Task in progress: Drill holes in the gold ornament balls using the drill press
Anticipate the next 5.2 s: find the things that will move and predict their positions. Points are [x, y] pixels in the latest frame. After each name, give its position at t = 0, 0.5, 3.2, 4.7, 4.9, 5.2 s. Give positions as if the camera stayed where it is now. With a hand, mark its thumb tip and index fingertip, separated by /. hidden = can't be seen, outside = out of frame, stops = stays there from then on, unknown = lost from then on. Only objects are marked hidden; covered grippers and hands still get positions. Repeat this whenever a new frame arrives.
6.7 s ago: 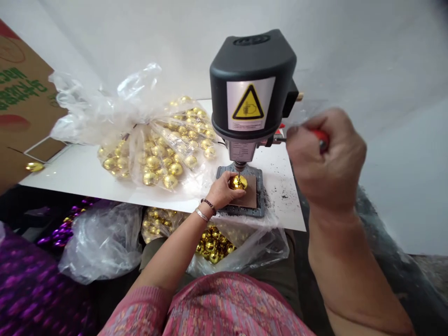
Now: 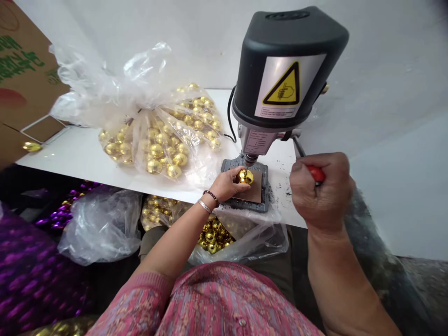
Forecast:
drill press lever with red grip: [311, 170] [299, 175] [312, 138] hidden [316, 105] [318, 103]
gold ornament ball: hidden hidden hidden [226, 183] [233, 176] [238, 175]
left hand: [249, 187]/[247, 168] [249, 187]/[247, 170] [139, 169]/[136, 161] [230, 183]/[224, 178] [238, 177]/[232, 172] [244, 177]/[240, 170]
right hand: [299, 165]/[300, 166] [286, 173]/[288, 170] [322, 132]/[319, 135] unknown

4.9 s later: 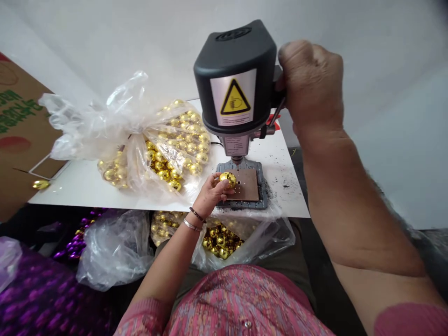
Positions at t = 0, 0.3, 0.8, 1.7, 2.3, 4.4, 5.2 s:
drill press lever with red grip: [281, 103] [281, 102] [283, 103] [281, 146] [279, 172] [284, 128] [280, 106]
gold ornament ball: [227, 180] [232, 178] [238, 178] [239, 178] [241, 180] hidden hidden
gold ornament ball: hidden hidden hidden hidden hidden [170, 186] [224, 184]
left hand: [230, 180]/[226, 176] [237, 178]/[234, 172] [243, 183]/[238, 172] [245, 185]/[240, 171] [245, 185]/[240, 173] [174, 190]/[169, 179] [231, 186]/[228, 179]
right hand: [292, 41]/[278, 79] [300, 17]/[278, 79] outside/[279, 79] unknown

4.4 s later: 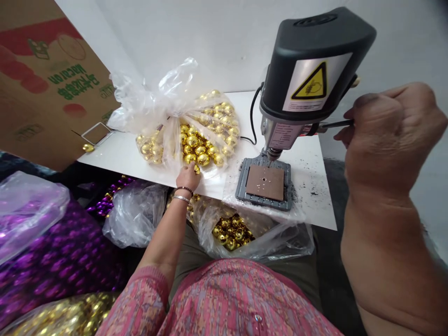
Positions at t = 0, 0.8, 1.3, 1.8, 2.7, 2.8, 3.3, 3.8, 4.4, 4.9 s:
drill press lever with red grip: [346, 123] [344, 101] [345, 100] [346, 101] [354, 148] [346, 156] [333, 165] [315, 166] [348, 114] [351, 115]
gold ornament ball: [195, 169] [252, 175] [259, 171] [265, 173] [266, 175] [267, 174] [267, 175] [267, 175] [257, 191] hidden
left hand: [199, 173]/[195, 162] [259, 178]/[256, 172] [268, 177]/[261, 170] [270, 182]/[264, 165] [272, 184]/[263, 167] [271, 183]/[264, 167] [272, 183]/[264, 167] [272, 183]/[263, 167] [261, 201]/[256, 182] [225, 191]/[223, 181]
right hand: [371, 98]/[352, 110] [380, 37]/[360, 73] [391, 28]/[362, 69] [390, 27]/[365, 70] [341, 144]/[334, 146] [334, 152]/[323, 153] [322, 161]/[318, 159] [304, 169]/[306, 166] [367, 74]/[349, 100] [365, 78]/[346, 100]

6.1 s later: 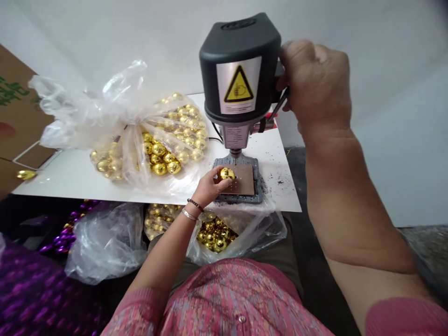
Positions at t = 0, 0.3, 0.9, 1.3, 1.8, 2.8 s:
drill press lever with red grip: [282, 99] [281, 101] [281, 104] [284, 104] [285, 158] [291, 141]
gold ornament ball: [226, 175] [229, 174] [236, 173] stops
left hand: [230, 180]/[227, 170] [234, 178]/[230, 168] [240, 180]/[235, 166] [243, 181]/[235, 164] [242, 182]/[238, 165] [242, 180]/[237, 167]
right hand: [291, 43]/[277, 78] [295, 41]/[279, 83] [297, 39]/[279, 84] [289, 57]/[285, 90] [273, 154]/[271, 154] [277, 139]/[277, 140]

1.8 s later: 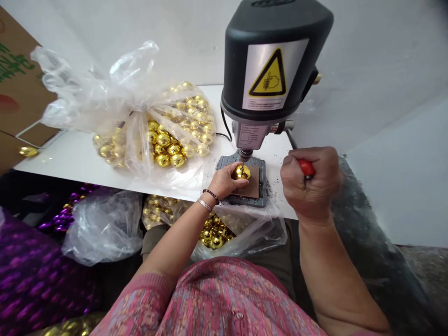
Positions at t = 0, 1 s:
drill press lever with red grip: [303, 164] [314, 146]
right hand: [290, 158]/[288, 158] [298, 143]/[297, 143]

